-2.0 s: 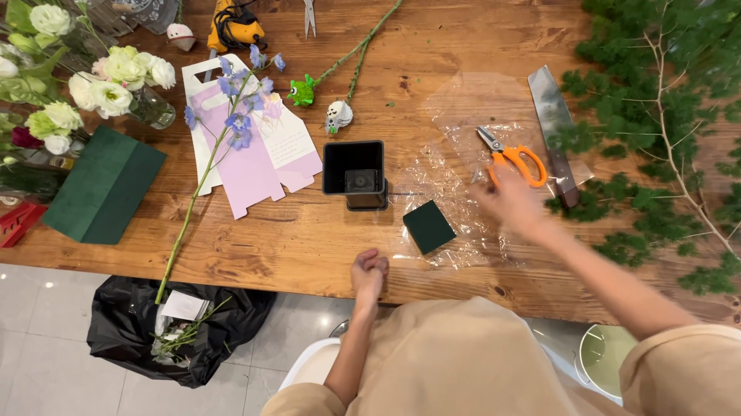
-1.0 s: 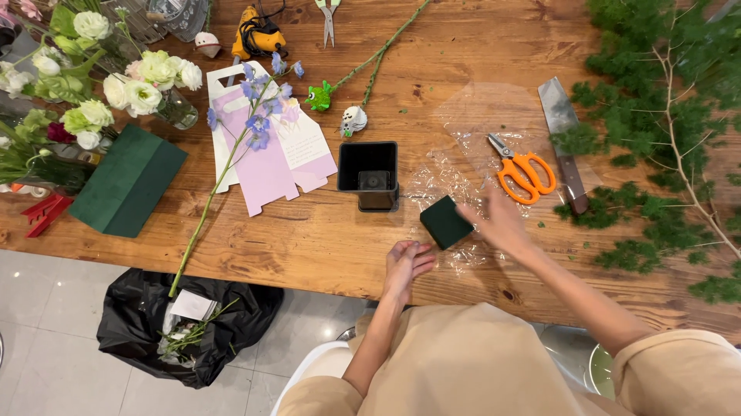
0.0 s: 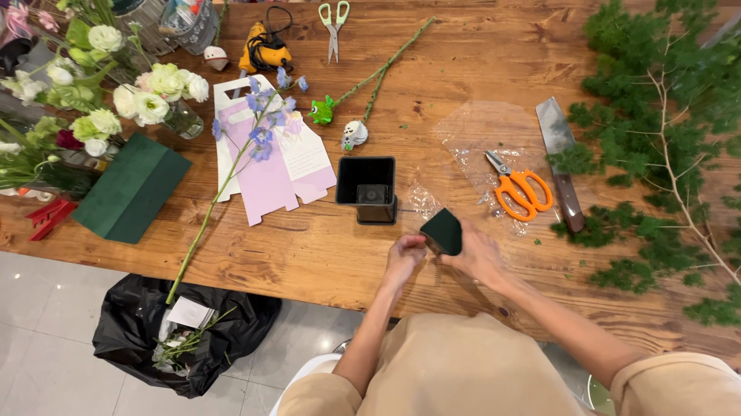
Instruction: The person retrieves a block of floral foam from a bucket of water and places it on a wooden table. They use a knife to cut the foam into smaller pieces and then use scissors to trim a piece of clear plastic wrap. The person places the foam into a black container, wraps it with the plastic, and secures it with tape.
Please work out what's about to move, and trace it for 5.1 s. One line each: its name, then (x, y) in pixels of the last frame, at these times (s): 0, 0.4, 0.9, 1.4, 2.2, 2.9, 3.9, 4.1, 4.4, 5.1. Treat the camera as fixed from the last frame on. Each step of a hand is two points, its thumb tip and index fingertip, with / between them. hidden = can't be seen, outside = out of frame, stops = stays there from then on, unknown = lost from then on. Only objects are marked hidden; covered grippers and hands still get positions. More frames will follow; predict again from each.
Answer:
small dark green floral foam block: (442, 232) (478, 223) (368, 163) (346, 166) (348, 168) (347, 163) (352, 169) (348, 164) (358, 167) (361, 170)
clear plastic wrap piece: (433, 222) (441, 219) (349, 179) (312, 158) (319, 156) (310, 162) (317, 173) (318, 154) (330, 163) (336, 167)
left hand: (424, 253)/(423, 237) (458, 245)/(413, 194) (348, 178)/(335, 130) (328, 182)/(328, 145) (333, 187)/(332, 151) (343, 179)/(338, 143) (345, 185)/(336, 152) (335, 148)/(317, 131) (358, 168)/(346, 147) (362, 170)/(351, 151)
right hand: (437, 262)/(457, 223) (490, 255)/(483, 201) (377, 190)/(366, 137) (353, 191)/(349, 144) (357, 194)/(350, 146) (359, 178)/(380, 137) (359, 173)/(371, 150) (356, 153)/(382, 132) (363, 145)/(375, 135) (370, 152)/(375, 144)

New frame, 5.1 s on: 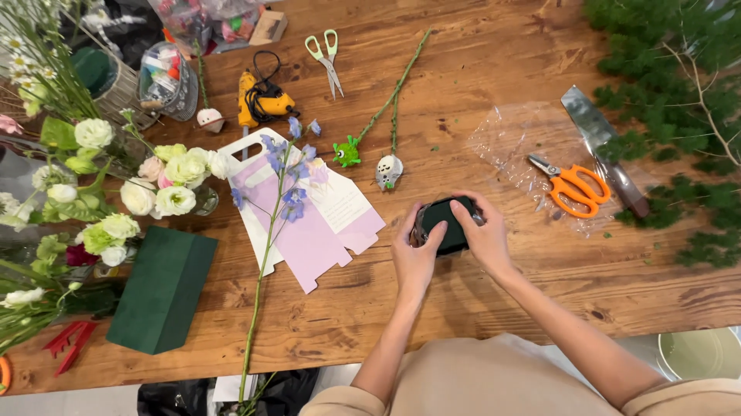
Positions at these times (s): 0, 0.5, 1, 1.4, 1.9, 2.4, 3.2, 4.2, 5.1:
clear plastic wrap piece: (418, 226) (449, 248) (419, 230) (422, 236) (448, 249) (455, 246) (451, 240) (450, 242) (447, 258)
black square container: (449, 246) (446, 256) (452, 249) (454, 247) (443, 255) (448, 252) (454, 241) (453, 244) (442, 266)
left hand: (449, 224)/(424, 204) (432, 246)/(390, 210) (455, 230)/(420, 204) (460, 232)/(424, 209) (387, 241)/(377, 217) (412, 195)/(418, 197) (420, 198)/(423, 207) (419, 198)/(420, 208) (423, 255)/(412, 236)
right hand: (452, 202)/(452, 192) (536, 195)/(514, 182) (447, 208)/(452, 187) (449, 210)/(455, 187) (526, 186)/(505, 175) (444, 160)/(425, 198) (448, 180)/(447, 202) (453, 182)/(452, 202) (478, 271)/(483, 225)

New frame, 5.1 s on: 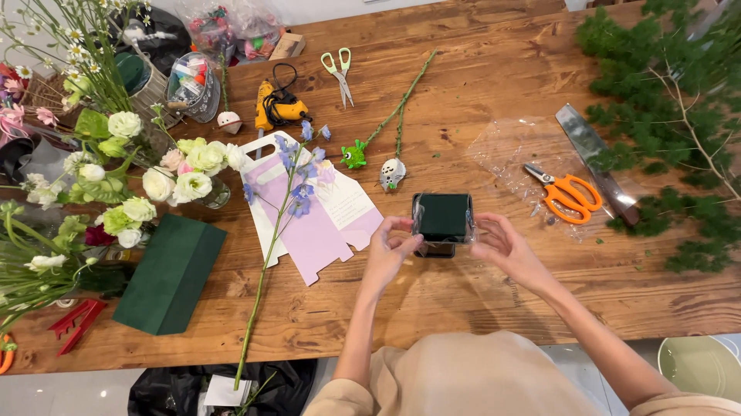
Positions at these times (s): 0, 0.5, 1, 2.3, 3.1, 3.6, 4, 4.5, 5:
clear plastic wrap piece: (443, 237) (450, 240) (450, 241) (457, 239) (449, 247) (447, 241) (447, 241) (442, 246) (423, 243)
black square container: (437, 246) (437, 246) (438, 245) (434, 244) (431, 247) (434, 246) (434, 246) (433, 241) (422, 251)
orange-handled scissors: (563, 193) (563, 193) (550, 199) (517, 244) (494, 223) (522, 205) (529, 235) (537, 264) (537, 273)
left hand: (422, 238)/(413, 221) (436, 218)/(428, 179) (487, 234)/(486, 219) (502, 216)/(506, 213) (514, 207)/(519, 204) (449, 124)/(446, 116) (426, 198)/(428, 185) (455, 261)/(435, 272) (380, 235)/(381, 243)
right hand: (473, 253)/(478, 213) (535, 202)/(505, 210) (555, 222)/(564, 186) (496, 261)/(516, 230) (482, 232)/(503, 218) (503, 215)/(521, 199) (517, 246)/(530, 228) (526, 280)/(525, 273) (524, 291)/(538, 261)

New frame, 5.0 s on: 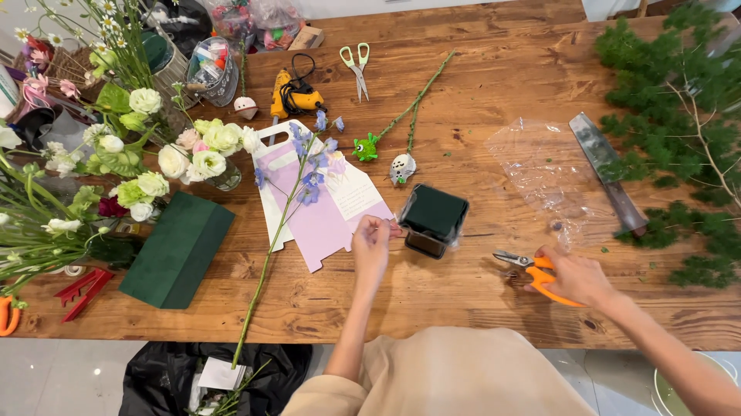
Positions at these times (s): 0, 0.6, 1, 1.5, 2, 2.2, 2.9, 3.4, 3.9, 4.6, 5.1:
left hand: (386, 222)/(386, 230) (397, 203)/(398, 211) (408, 193)/(392, 189) (417, 183)/(426, 177) (413, 186)/(421, 182) (415, 185)/(422, 179) (424, 183)/(426, 178) (415, 184)/(417, 186) (402, 197)/(386, 167) (435, 244)/(414, 211) (383, 240)/(378, 216)
right hand: (523, 290)/(540, 261) (469, 225)/(461, 197) (443, 221)/(456, 189) (457, 226)/(457, 188) (455, 237)/(461, 187) (454, 246)/(460, 194) (453, 247)/(456, 189) (458, 245)/(467, 192) (459, 232)/(476, 207) (439, 249)/(459, 187) (456, 233)/(470, 172)

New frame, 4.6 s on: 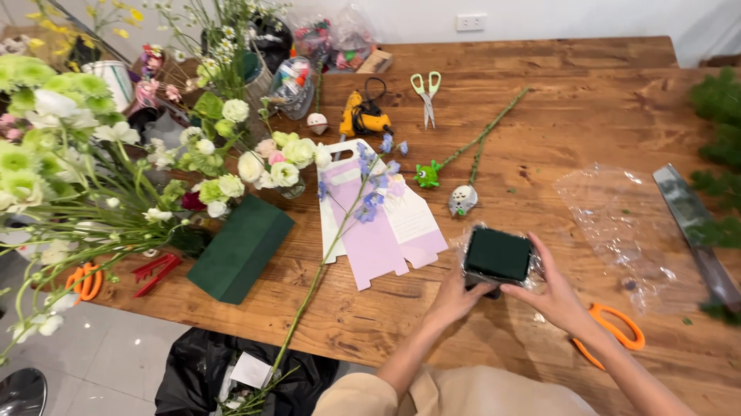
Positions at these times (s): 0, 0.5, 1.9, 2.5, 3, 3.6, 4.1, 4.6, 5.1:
clear plastic wrap piece: (496, 280) (517, 289) stops
yellowish roll of clear tape: hidden hidden hidden hidden (216, 304) (426, 265) (510, 262) (518, 257) (520, 250)
left hand: (497, 287)/(477, 249) (441, 273)/(438, 248) (147, 255)/(145, 249) (189, 295)/(192, 290) (221, 312)/(228, 311) (402, 280)/(416, 267) (495, 270)/(506, 266) (506, 260)/(513, 256) (510, 257)/(518, 257)
right hand: (502, 293)/(531, 233) (524, 280)/(545, 219) (230, 287)/(240, 308) (229, 271)/(233, 289) (203, 298)/(198, 286) (448, 249)/(431, 243) (533, 254)/(517, 247) (544, 246)/(527, 235) (549, 240)/(528, 230)

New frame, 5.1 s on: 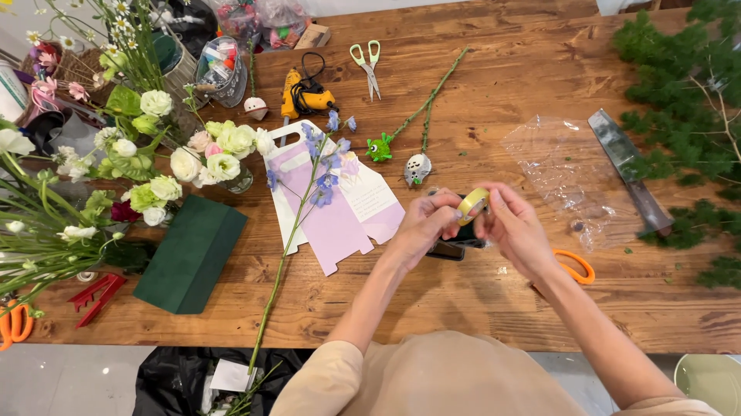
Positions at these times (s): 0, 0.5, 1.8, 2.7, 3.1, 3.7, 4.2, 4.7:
yellowish roll of clear tape: (471, 206) (480, 207) (478, 211) (472, 195) (469, 191) (497, 205) (506, 212) (505, 210)
left hand: (462, 214)/(470, 213) (469, 216)/(479, 210) (468, 217)/(479, 216) (476, 212)/(474, 191) (478, 209)/(474, 180) (504, 217)/(513, 199) (509, 226)/(511, 216) (512, 228)/(512, 216)
right hand: (497, 191)/(477, 185) (498, 193)/(484, 193) (494, 197)/(484, 195) (483, 198)/(483, 192) (491, 185)/(490, 190) (529, 222)/(527, 227) (472, 245)/(468, 240) (452, 264)/(494, 215)

